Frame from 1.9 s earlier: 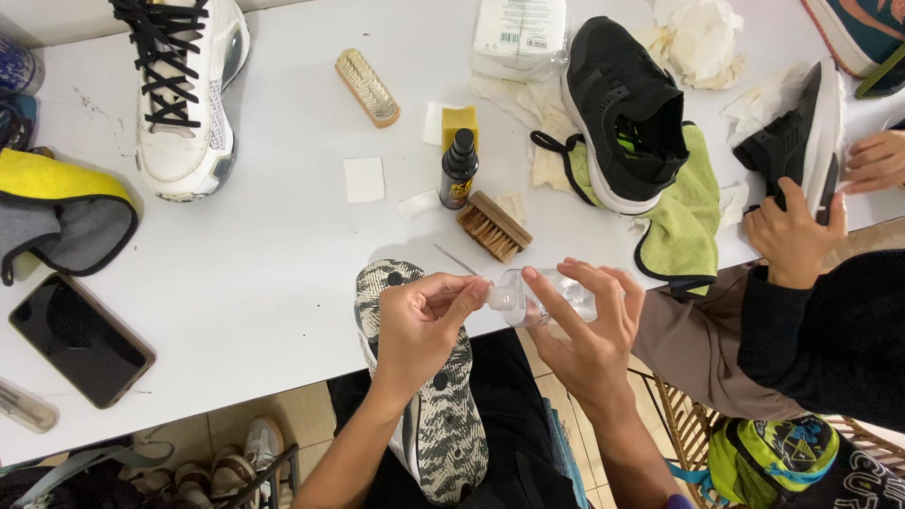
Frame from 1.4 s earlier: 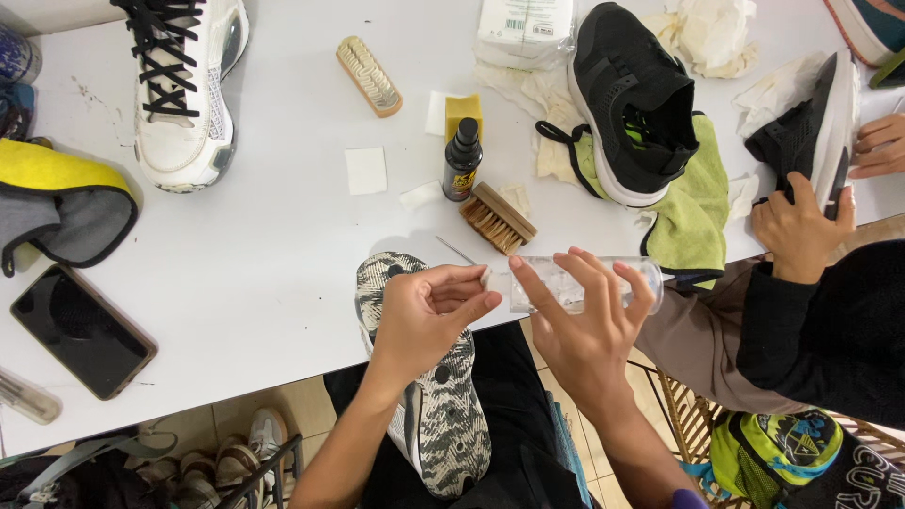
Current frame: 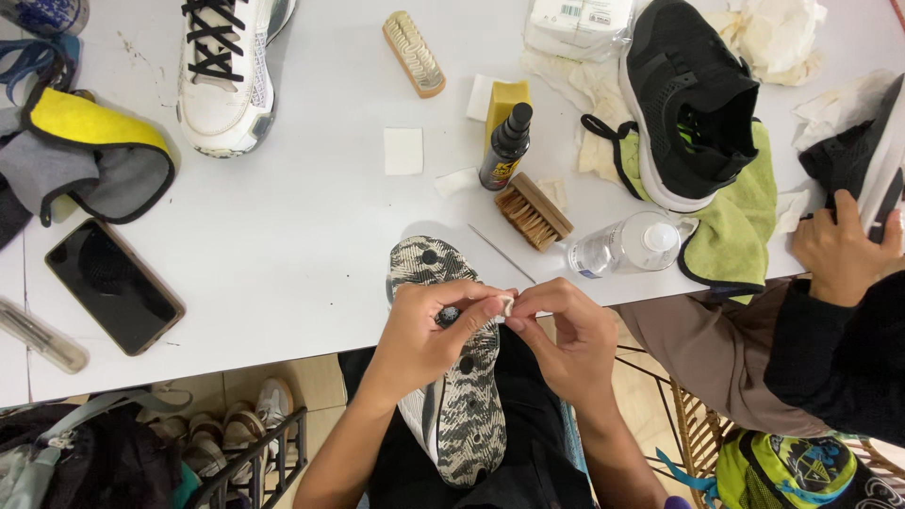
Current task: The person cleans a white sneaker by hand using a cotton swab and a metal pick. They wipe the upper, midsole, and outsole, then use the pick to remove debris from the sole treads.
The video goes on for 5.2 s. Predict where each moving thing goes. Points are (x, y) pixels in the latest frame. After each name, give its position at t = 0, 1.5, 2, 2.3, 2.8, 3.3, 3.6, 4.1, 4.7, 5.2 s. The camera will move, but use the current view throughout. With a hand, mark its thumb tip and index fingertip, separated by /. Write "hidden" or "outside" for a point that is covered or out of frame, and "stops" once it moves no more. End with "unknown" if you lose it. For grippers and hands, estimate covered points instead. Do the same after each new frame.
white sneaker with camouflage sole: (454, 370) (454, 370) (454, 370) (454, 370) (454, 370) (454, 370) (454, 370) (454, 370) (454, 370) (443, 352)
small white cotton wad: (506, 305) (496, 310) (499, 310) (489, 312) (498, 302) (489, 304) (491, 318) (490, 347) (517, 360) (499, 389)
thin metal pick: (502, 253) hidden (529, 273) (534, 272) (522, 290) (509, 310) hidden hidden hidden hidden
left hand: (504, 300)/(512, 296) (488, 314)/(491, 307) (492, 312)/(494, 307) (486, 310)/(494, 310) (492, 312)/(489, 302) (482, 318)/(482, 296) (479, 323)/(487, 310) (499, 340)/(493, 328) (470, 465)/(504, 345) (424, 463)/(494, 358)
right hand: (509, 309)/(514, 313) (531, 287)/(540, 237) (507, 315)/(503, 274) (501, 298)/(497, 286) (500, 303)/(512, 304) (519, 309)/(507, 299) (533, 306)/(507, 314) (494, 332)/(496, 324) (524, 355)/(518, 358) (504, 403)/(478, 402)

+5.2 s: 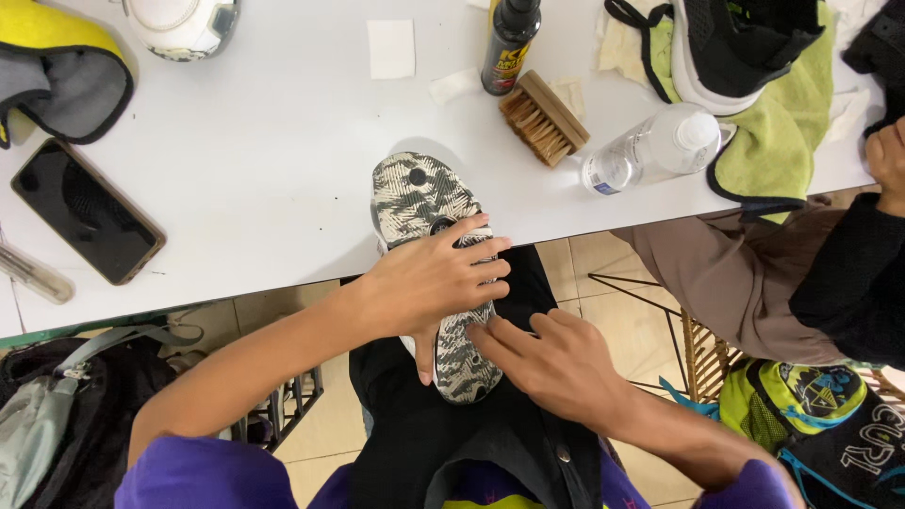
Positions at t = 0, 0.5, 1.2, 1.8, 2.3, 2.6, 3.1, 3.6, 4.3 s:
white sneaker with camouflage sole: (441, 277) (438, 280) (443, 300) (427, 314) (390, 336) (382, 310) (387, 302) (415, 287) (426, 296)
small white cotton wad: (500, 312) (483, 341) (548, 407) (507, 220) (452, 340) (452, 326) (450, 324) (462, 307) (482, 279)
left hand: (425, 388)/(496, 284) (431, 355)/(489, 285) (431, 368)/(403, 239) (382, 288)/(399, 192) (380, 306)/(393, 198) (385, 268)/(398, 186) (390, 269)/(405, 168) (427, 249)/(433, 165) (428, 269)/(438, 181)
right hand: (506, 326)/(479, 327) (514, 333)/(484, 341) (542, 409)/(539, 404) (500, 229)/(494, 222) (455, 337)/(443, 332) (450, 322)/(443, 320) (453, 320)/(442, 318) (503, 275)/(453, 286) (508, 269)/(485, 276)

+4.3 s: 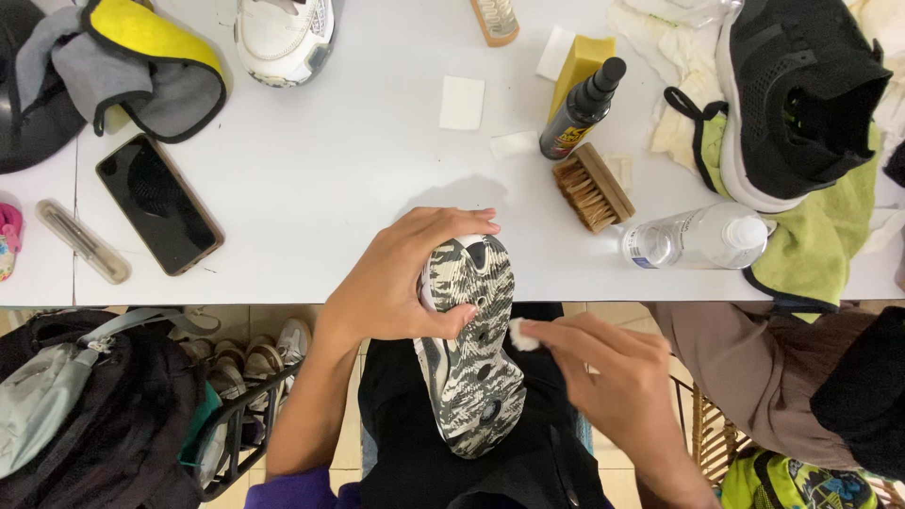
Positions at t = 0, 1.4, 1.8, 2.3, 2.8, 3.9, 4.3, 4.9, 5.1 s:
white sneaker with camouflage sole: (474, 345) (467, 347) (468, 353) (477, 351) (474, 347) (469, 347) (456, 349) (441, 350) (440, 346)
small white cotton wad: (522, 334) (483, 311) (506, 314) (499, 317) (521, 305) (479, 317) (500, 307) (487, 319) (486, 316)
thin metal pick: (583, 362) hidden (563, 333) (569, 327) (575, 320) hidden hidden hidden hidden
left hand: (472, 314)/(497, 236) (468, 314)/(490, 237) (464, 321)/(491, 243) (479, 321)/(507, 245) (474, 315)/(499, 233) (464, 314)/(488, 229) (453, 318)/(464, 225) (471, 333)/(471, 320) (469, 329)/(465, 310)
right hand: (548, 328)/(525, 332) (529, 309)/(485, 309) (536, 317)/(513, 311) (554, 319)/(508, 320) (545, 307)/(527, 304) (522, 314)/(481, 312) (520, 308)/(504, 302) (499, 319)/(498, 312) (499, 316)/(500, 309)

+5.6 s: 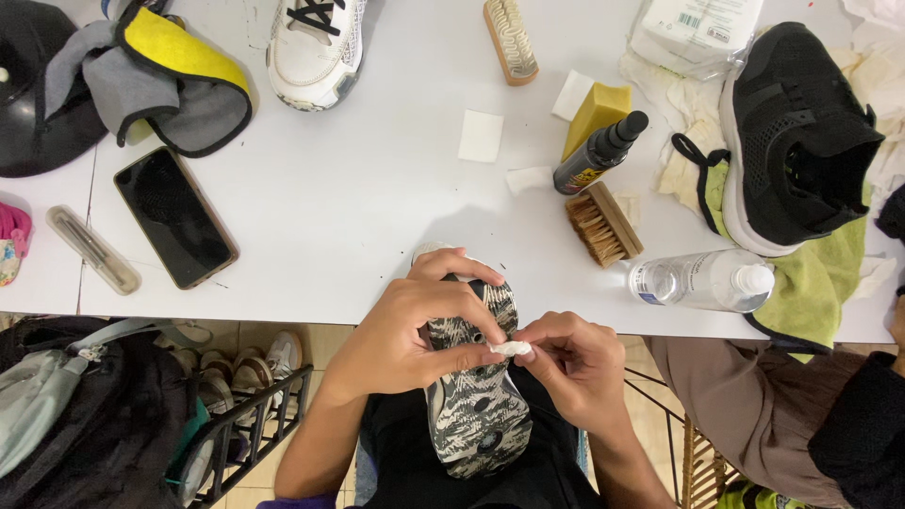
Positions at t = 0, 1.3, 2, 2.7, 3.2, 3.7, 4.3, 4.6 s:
small white cotton wad: (511, 348) (499, 330) (494, 349) (495, 329) (479, 306) (483, 316) (478, 299) (481, 305)
left hand: (504, 360)/(499, 348) (492, 328)/(497, 323) (497, 361)/(486, 353) (474, 374)/(505, 267) (487, 373)/(513, 281) (494, 379)/(512, 291) (508, 372)/(520, 292) (508, 372)/(519, 291)
right hand: (519, 345)/(520, 342) (518, 338)/(518, 339) (511, 374)/(506, 350) (517, 329)/(495, 328) (512, 310)/(485, 308) (523, 318)/(489, 315) (520, 307)/(486, 300) (521, 310)/(488, 304)

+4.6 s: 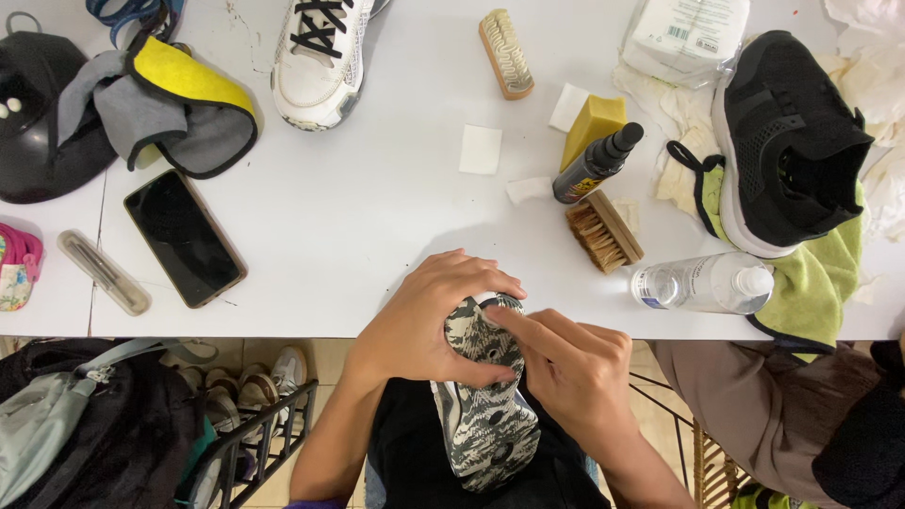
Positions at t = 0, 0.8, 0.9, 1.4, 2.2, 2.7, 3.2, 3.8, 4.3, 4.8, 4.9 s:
small white cotton wad: (486, 314) (487, 303) (485, 308) (503, 301) (502, 328) (501, 345) (510, 380) (503, 386) (505, 391) (499, 348) (499, 349)
left hand: (515, 379)/(522, 299) (518, 374)/(524, 301) (518, 377)/(523, 301) (523, 377)/(531, 296) (524, 379)/(526, 291) (496, 404)/(520, 300) (486, 411)/(517, 296) (499, 406)/(523, 292) (493, 407)/(518, 292) (505, 399)/(520, 289) (504, 398)/(521, 288)
right hand: (525, 317)/(493, 313) (524, 318)/(493, 306) (522, 319)/(491, 309) (556, 315)/(512, 304) (541, 308)/(507, 297) (527, 346)/(504, 344) (536, 390)/(516, 381) (533, 391)/(511, 387) (530, 398)/(512, 387) (536, 358)/(508, 350) (537, 360)/(506, 352)

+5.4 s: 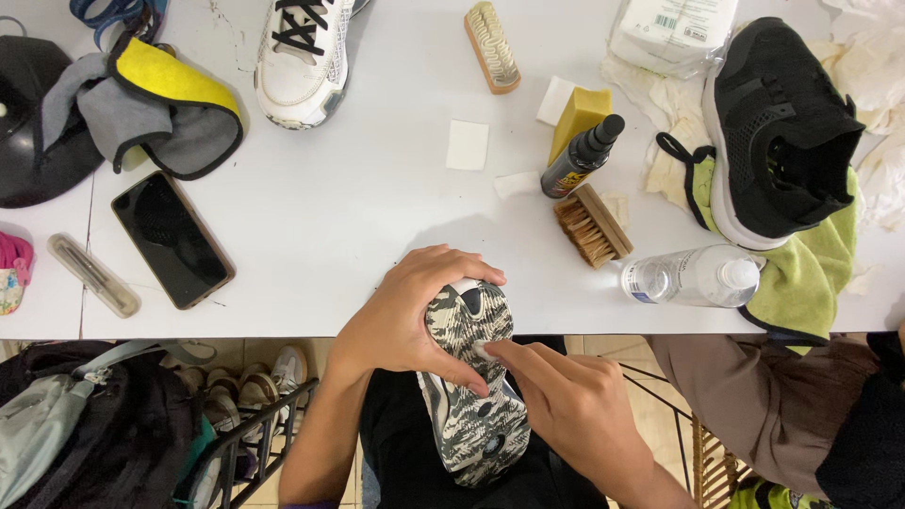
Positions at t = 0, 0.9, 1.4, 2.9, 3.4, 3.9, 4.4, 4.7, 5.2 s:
small white cotton wad: (482, 349) (486, 347) (491, 354) (510, 332) (495, 320) (404, 246) (403, 219) (384, 176) (384, 176)
thin metal pick: hidden hidden hidden (552, 352) (528, 325) (524, 296) (513, 291) (533, 314) (587, 327)
left hand: (487, 399)/(502, 287) (494, 391)/(507, 287) (472, 406)/(498, 289) (487, 390)/(506, 279) (484, 326)/(492, 311) (408, 244)/(405, 240) (415, 230)/(397, 237) (429, 239)/(445, 229) (468, 388)/(498, 293)
right hand: (516, 358)/(490, 350) (527, 358)/(492, 347) (516, 364)/(505, 352) (528, 344)/(516, 333) (508, 323)/(513, 310) (528, 305)/(514, 308) (518, 308)/(507, 307) (525, 312)/(521, 299) (557, 319)/(530, 313)

